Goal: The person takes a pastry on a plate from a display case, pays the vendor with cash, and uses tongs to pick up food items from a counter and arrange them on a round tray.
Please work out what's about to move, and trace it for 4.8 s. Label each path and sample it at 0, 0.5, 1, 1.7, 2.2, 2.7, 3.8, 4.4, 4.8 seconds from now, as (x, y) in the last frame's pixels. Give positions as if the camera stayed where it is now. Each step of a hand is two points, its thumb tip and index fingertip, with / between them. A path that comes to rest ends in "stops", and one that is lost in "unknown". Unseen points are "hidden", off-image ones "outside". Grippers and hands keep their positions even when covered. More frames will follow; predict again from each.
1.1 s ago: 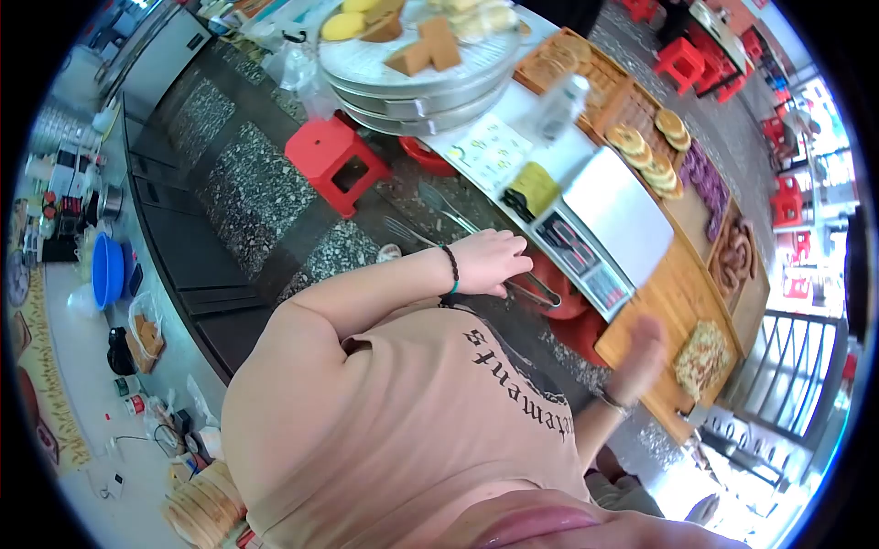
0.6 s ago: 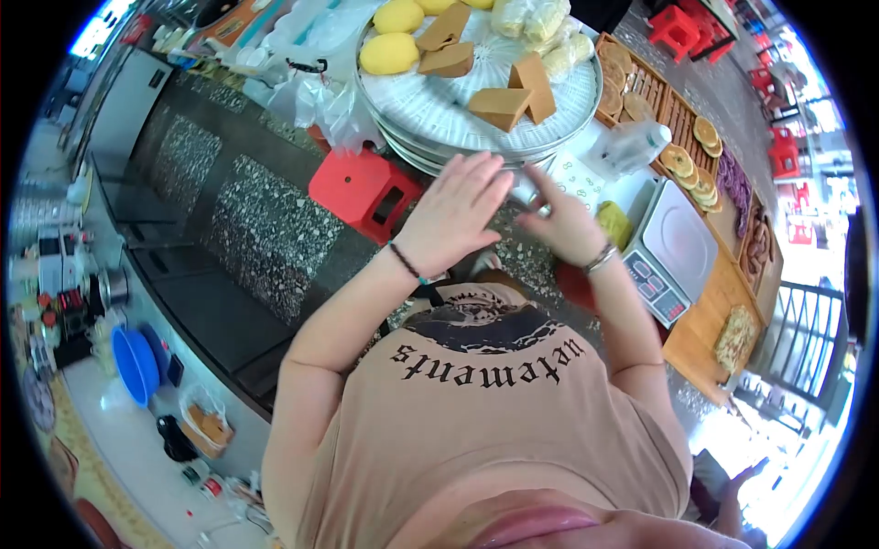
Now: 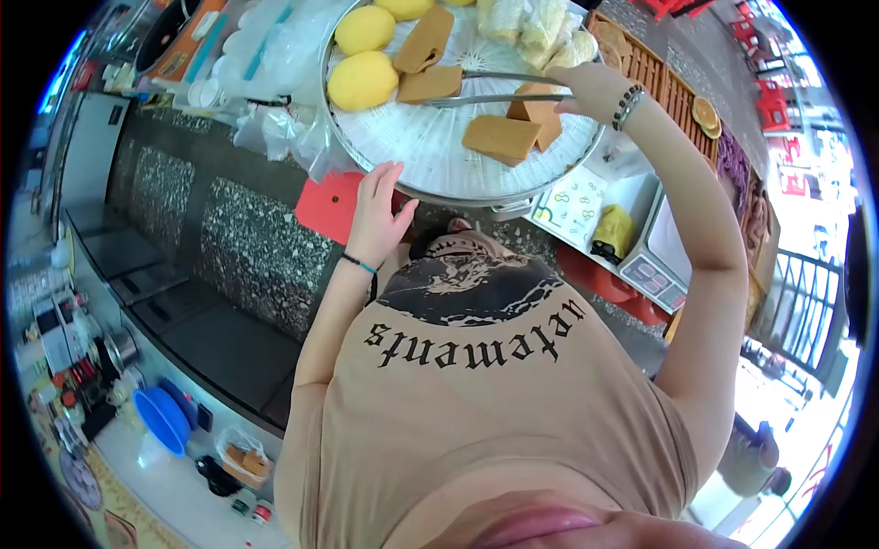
metal tongs: (497, 88) (552, 168) (576, 167) (447, 77) (477, 103) (485, 146) (280, 468) (226, 462) (218, 472)
brown cake wedge: (430, 85) (526, 89) (581, 118) (581, 118) (581, 118) (581, 118) hidden hidden hidden
brown cake wedge: (423, 40) (423, 40) (423, 40) (423, 40) (482, 60) (492, 80) hidden hidden hidden
left hand: (410, 203)/(398, 165) (396, 138)/(403, 111) (400, 148)/(411, 121) (398, 147)/(408, 121) (399, 148)/(411, 125) (404, 149)/(415, 124) (357, 452)/(369, 469) (239, 441)/(246, 458) (248, 458)/(254, 469)
right hand: (562, 108)/(551, 76) (565, 251)/(588, 230) (562, 225)/(599, 223) (439, 139)/(477, 131) (470, 154)/(502, 152) (459, 231)/(511, 213) (262, 444)/(258, 438) (210, 447)/(210, 451) (201, 464)/(205, 471)

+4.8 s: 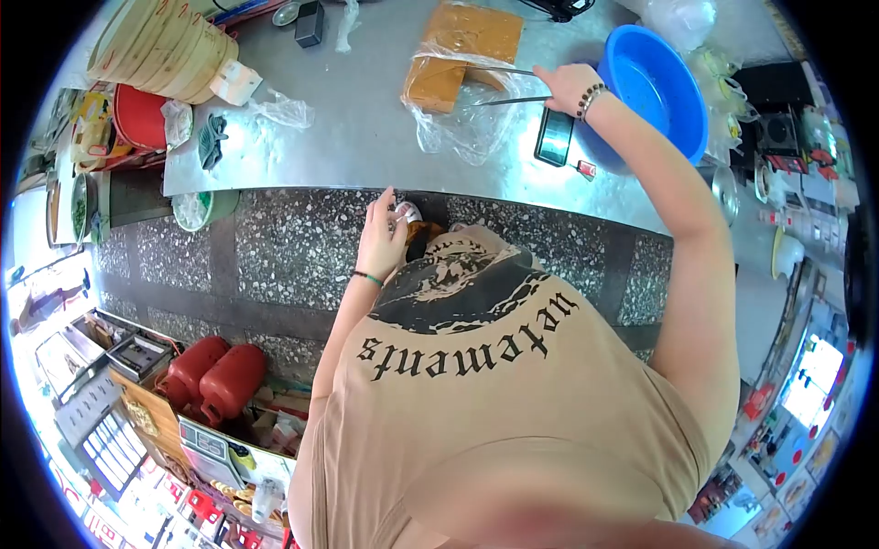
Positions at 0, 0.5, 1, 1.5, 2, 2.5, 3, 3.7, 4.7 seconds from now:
metal tongs: (508, 86) (467, 70) (473, 75) (477, 65) (485, 86) (478, 80) (489, 103) (391, 123) (318, 525)
brown cake wedge: (434, 88) (434, 88) (434, 88) (433, 90) (437, 98) (440, 96) (448, 107) (319, 106) (332, 523)
left hand: (401, 223)/(389, 192) (369, 183)/(361, 157) (390, 180)/(382, 154) (420, 148)/(416, 127) (418, 154)/(414, 133) (419, 153)/(414, 133) (430, 158)/(429, 135) (282, 223)/(278, 211) (381, 521)/(381, 518)
right hand: (551, 101)/(545, 79) (508, 62)/(506, 59) (521, 75)/(511, 56) (518, 59)/(504, 45) (525, 78)/(514, 67) (531, 87)/(522, 66) (528, 113)/(530, 100) (467, 146)/(447, 125) (308, 509)/(301, 509)

